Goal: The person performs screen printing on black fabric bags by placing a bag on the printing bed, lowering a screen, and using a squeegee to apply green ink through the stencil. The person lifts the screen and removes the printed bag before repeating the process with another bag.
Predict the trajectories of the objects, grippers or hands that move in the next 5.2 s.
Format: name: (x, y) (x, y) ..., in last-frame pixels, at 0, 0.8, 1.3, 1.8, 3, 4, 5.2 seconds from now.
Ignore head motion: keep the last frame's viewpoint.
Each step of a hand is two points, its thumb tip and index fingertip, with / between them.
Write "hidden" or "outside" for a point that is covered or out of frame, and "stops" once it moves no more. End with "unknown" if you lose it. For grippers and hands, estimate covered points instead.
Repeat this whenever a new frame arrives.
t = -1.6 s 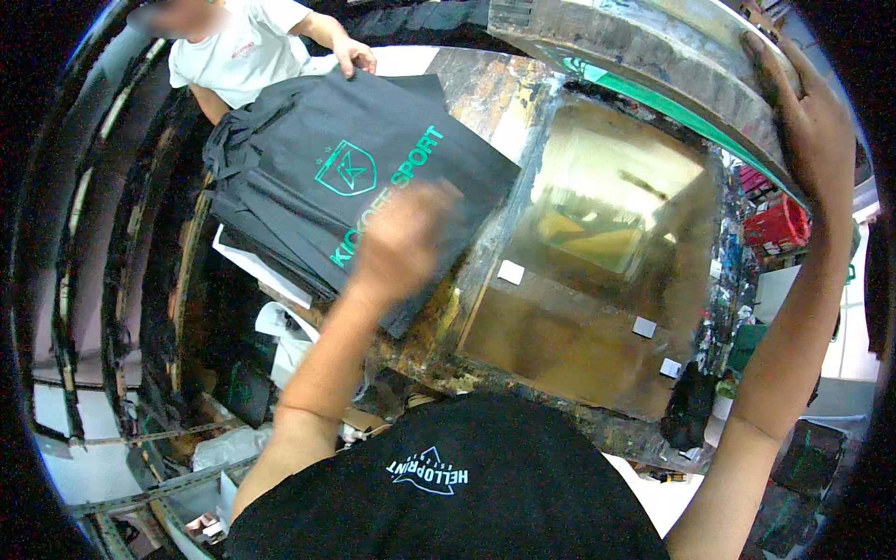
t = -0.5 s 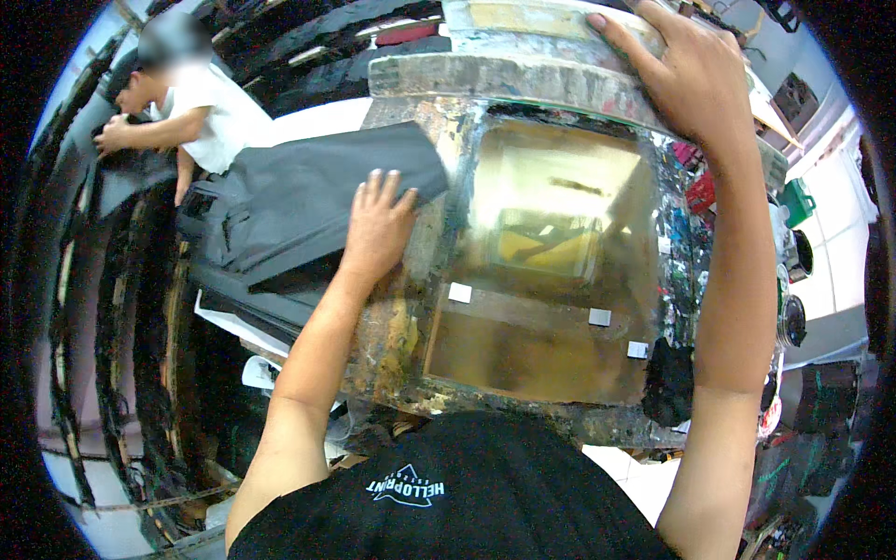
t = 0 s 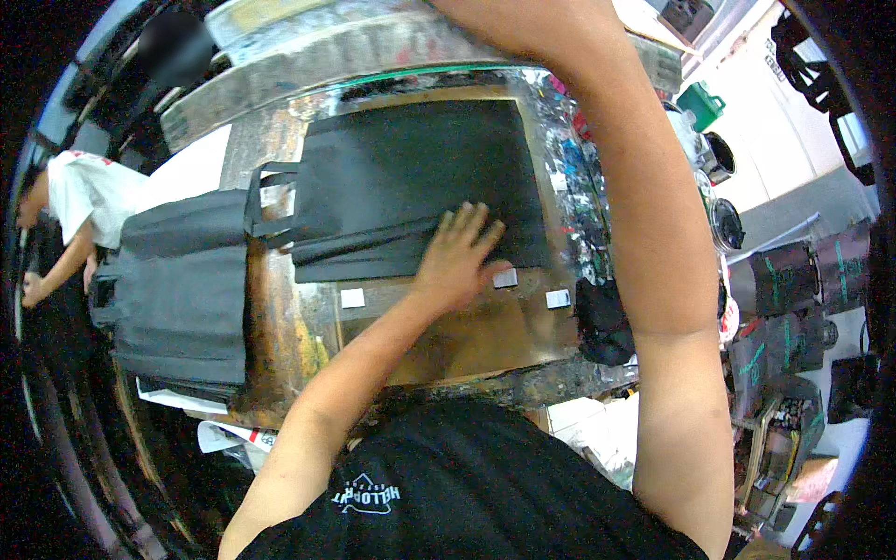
wooden printing screen with green ink: (406, 59) (411, 56) (394, 70) (419, 184) (434, 193) (428, 187) (428, 187)
wooden squeegee: (336, 11) (303, 26) (324, 33) (421, 221) (409, 85) (414, 89) (431, 279)
black fabric tote bag: (417, 189) (343, 198) (291, 207) stops
right hand: outside outside outside (478, 240)/(478, 196) (437, 96)/(428, 59) (437, 98)/(433, 73) (474, 287)/(462, 261)

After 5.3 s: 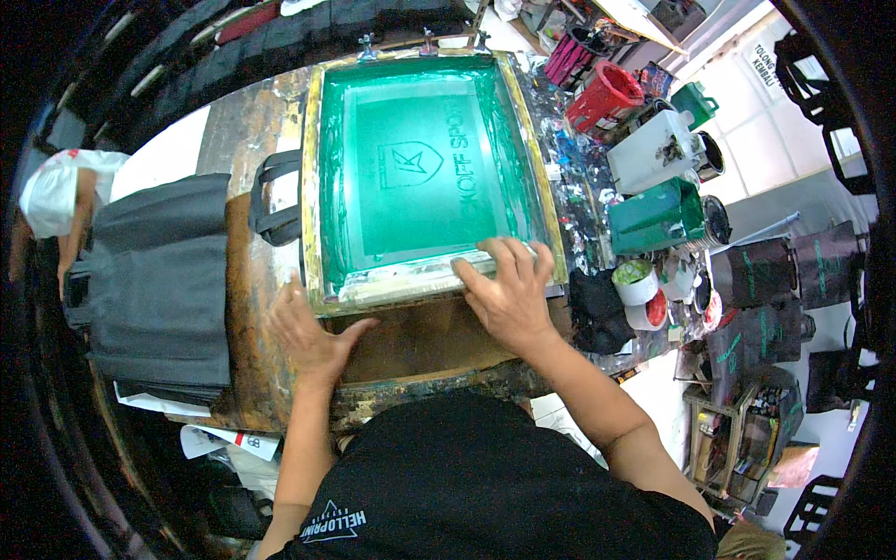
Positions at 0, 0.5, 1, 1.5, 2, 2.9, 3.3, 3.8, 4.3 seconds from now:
wooden printing screen with green ink: (424, 175) (429, 169) (421, 97) (414, 49) (401, 33) (399, 16) (398, 22) stops
wooden squeegee: (427, 277) (425, 271) (373, 22) outside outside outside outside stops
black fabric tote bag: (280, 196) (280, 196) (280, 196) (423, 171) (340, 190) (131, 216) stops
left hand: (369, 316)/(315, 275) (330, 320)/(285, 294) (291, 210)/(218, 186) (315, 262)/(271, 225) (161, 197)/(143, 169) (364, 304)/(353, 293) (230, 273)/(201, 267) (202, 280)/(196, 285) (209, 276)/(200, 280)
right hand: (471, 288)/(460, 260) (475, 276)/(463, 244) outside outside outside outside outside outside outside

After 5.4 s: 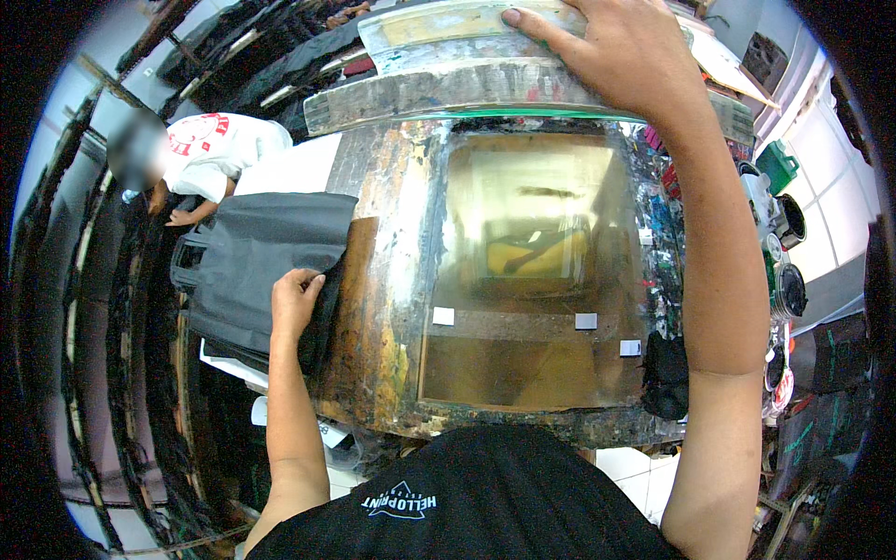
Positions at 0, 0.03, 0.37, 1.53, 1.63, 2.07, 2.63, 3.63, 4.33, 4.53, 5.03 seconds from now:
wooden printing screen with green ink: (518, 92) (518, 93) (520, 93) (518, 93) (519, 92) (526, 92) (524, 96) (512, 99) (526, 209) (527, 221) (530, 233)
wooden squeegee: (476, 35) (475, 35) (476, 35) (479, 34) (480, 33) (483, 30) (462, 38) hidden (513, 246) (521, 264) (514, 206)
black fabric tote bag: (266, 269) (266, 269) (266, 268) (268, 271) (268, 270) (265, 242) (506, 244) (525, 234) (387, 218) stops
left hand: (321, 279)/(316, 275) (320, 278)/(315, 275) (317, 273)/(313, 273) (325, 280)/(320, 283) (326, 280)/(322, 285) (333, 220)/(328, 211) (607, 246)/(592, 221) (587, 305)/(575, 256) (455, 324)/(413, 275) (461, 340)/(410, 290) (461, 352)/(412, 297)
right hand: (512, 11)/(578, 34) (511, 11)/(578, 35) (507, 12)/(578, 37) (511, 12)/(580, 37) (508, 13)/(580, 38) (511, 12)/(582, 37) outside/(561, 21) (497, 4)/(552, 1) (567, 270)/(568, 221) (567, 292)/(570, 246) (557, 228)/(554, 186)

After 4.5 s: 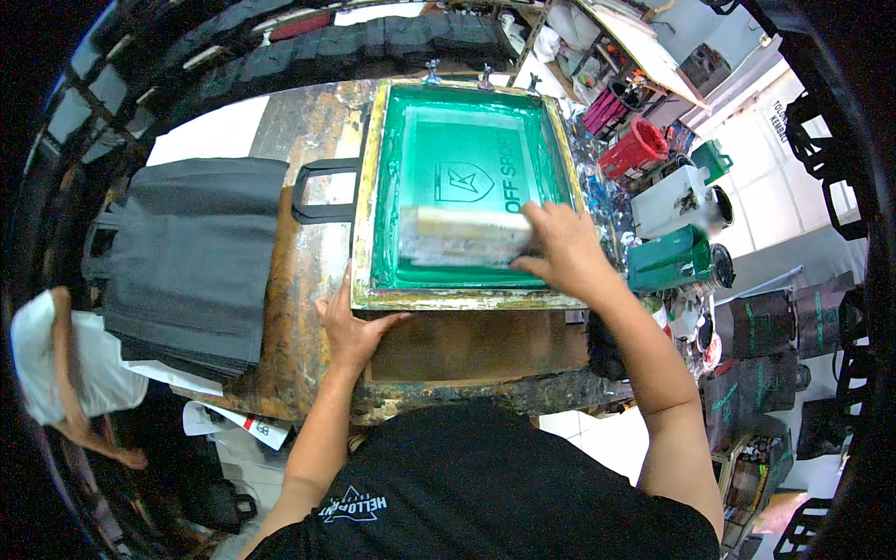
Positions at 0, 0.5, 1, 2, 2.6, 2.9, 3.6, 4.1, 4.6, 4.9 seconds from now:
wooden squeegee: (473, 235) (459, 178) (463, 96) (471, 99) (470, 94) (466, 94) (475, 166) (473, 284) (461, 284) (472, 279)
left hand: (403, 316)/(348, 265) (405, 330)/(350, 272) (408, 328)/(353, 271) (464, 108)/(433, 92) (458, 100)/(434, 84) (467, 99)/(428, 88) (470, 174)/(423, 155) (468, 293)/(417, 273) (390, 318)/(349, 269) (398, 320)/(363, 272)
right hand: (520, 264)/(525, 219) (502, 202)/(503, 161) (489, 119)/(489, 81) (496, 114)/(500, 93) (493, 105)/(502, 92) (488, 110)/(501, 96) (496, 182)/(515, 168) (518, 292)/(521, 273) (507, 299)/(505, 268) (519, 297)/(517, 268)

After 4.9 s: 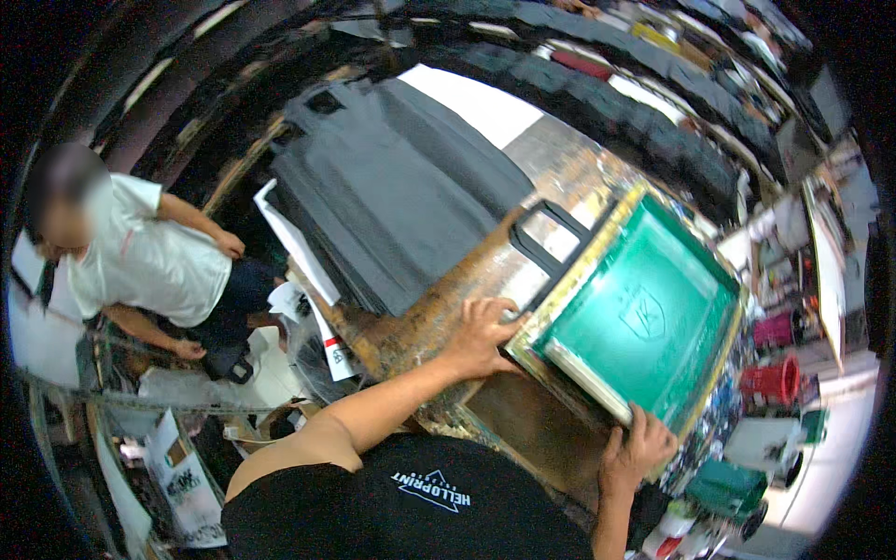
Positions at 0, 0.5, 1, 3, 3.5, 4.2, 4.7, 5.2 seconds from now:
wooden printing screen with green ink: (637, 319) (679, 281) (732, 228) hidden (724, 243) (718, 237) (712, 220) (736, 253)
wooden squeegee: (599, 389) (722, 285) (769, 185) hidden (774, 215) (764, 206) (759, 190) (773, 209)
black fabric tote bag: (553, 241) (553, 241) (647, 313) (106, 363) (106, 363) (106, 363) (106, 363) hidden
black fabric tote bag: (399, 189) (399, 189) (399, 189) (399, 189) (383, 182) (378, 175) (358, 142) (543, 241)
left hand: (520, 374)/(526, 319) (630, 304)/(597, 212) (549, 324)/(542, 299) (505, 435)/(501, 413) (441, 299)/(408, 250) (407, 251)/(399, 251) (401, 171)/(388, 173) (616, 339)/(615, 324)
right hand: (618, 429)/(635, 407) (760, 335)/(786, 316) (812, 240)/(828, 238) unknown

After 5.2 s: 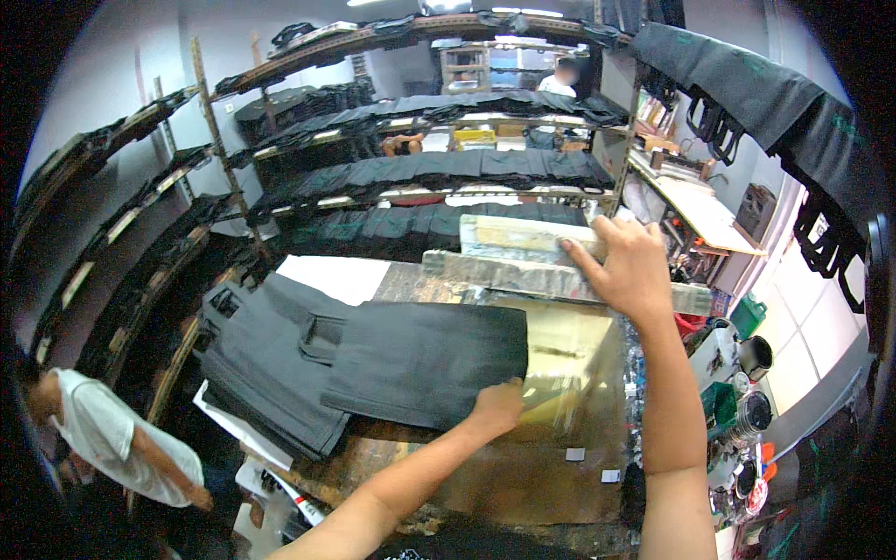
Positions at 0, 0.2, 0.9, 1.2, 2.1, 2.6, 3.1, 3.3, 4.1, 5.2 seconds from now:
wooden printing screen with green ink: (560, 280) (560, 283) (564, 282) (567, 281) (563, 280) (566, 278) (562, 286) (559, 339) (538, 362) (522, 376)
wooden squeegee: (539, 238) (534, 243) (537, 240) (539, 241) (542, 238) (538, 227) (536, 240) (542, 314) (512, 418) (540, 287)
black fabric tote bag: (427, 361) (476, 368) (493, 365) (542, 367) (536, 374) (540, 381) (425, 355) stops
left hand: (520, 399)/(514, 390) (570, 395)/(554, 387) (525, 472)/(517, 424) (562, 469)/(555, 426) (560, 466)/(552, 432) (559, 469)/(551, 439) (530, 425)/(515, 399) (442, 359)/(405, 313) (455, 458)/(428, 415) (462, 462)/(430, 412)
right hand: (571, 244)/(606, 245) (566, 246)/(600, 245) (562, 244)/(594, 241) (563, 245)/(598, 242) (563, 246)/(597, 237) (560, 216)/(597, 227) (560, 252)/(598, 238) (548, 324)/(585, 306) (557, 440)/(561, 402) (566, 304)/(565, 273)

